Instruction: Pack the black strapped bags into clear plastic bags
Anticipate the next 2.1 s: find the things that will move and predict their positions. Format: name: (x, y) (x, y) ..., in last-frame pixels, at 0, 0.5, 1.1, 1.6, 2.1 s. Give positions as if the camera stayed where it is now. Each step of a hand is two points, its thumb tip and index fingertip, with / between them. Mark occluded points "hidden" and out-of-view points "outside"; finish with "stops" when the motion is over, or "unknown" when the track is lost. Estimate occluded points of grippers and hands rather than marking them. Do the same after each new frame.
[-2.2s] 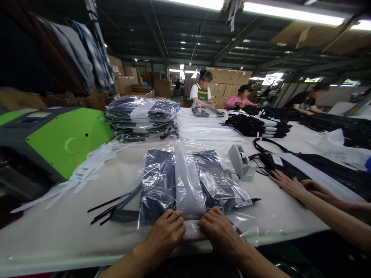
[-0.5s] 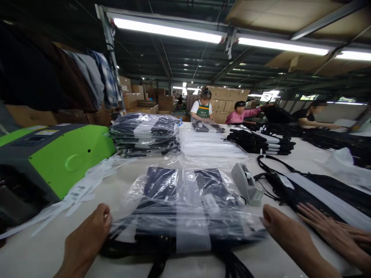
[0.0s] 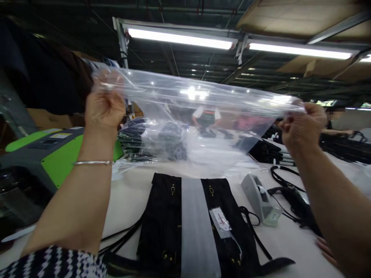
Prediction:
clear plastic bag: (200, 120) (182, 148) (180, 162) (183, 161) (187, 160)
black strapped bag with white paper band: (196, 224) (196, 224) (196, 224) (195, 219) (194, 214)
right hand: (278, 111)/(276, 115) (226, 163)/(230, 163) (216, 172)/(220, 177) unknown

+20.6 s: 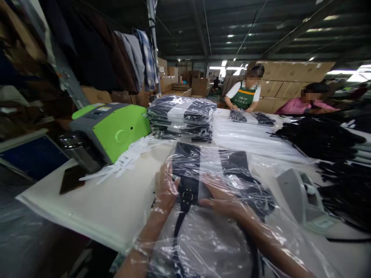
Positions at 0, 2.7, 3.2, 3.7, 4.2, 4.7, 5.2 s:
white barcode label sheet: hidden hidden (125, 162) (167, 194) (202, 239) (197, 223) (196, 217)

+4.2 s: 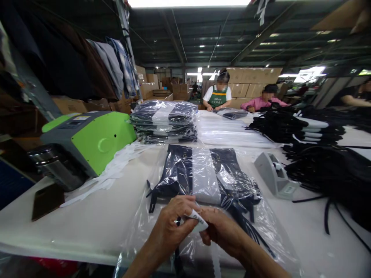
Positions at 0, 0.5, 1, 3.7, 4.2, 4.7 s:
white barcode label sheet: (198, 220) (192, 209) (191, 205) hidden hidden (180, 199)
left hand: (197, 218)/(198, 221) (195, 211)/(191, 215) (192, 210)/(192, 200) unknown
right hand: (197, 211)/(199, 220) (196, 214)/(196, 215) (193, 215)/(198, 211) (185, 154)/(186, 155) (184, 157)/(186, 157) (183, 163)/(185, 146)

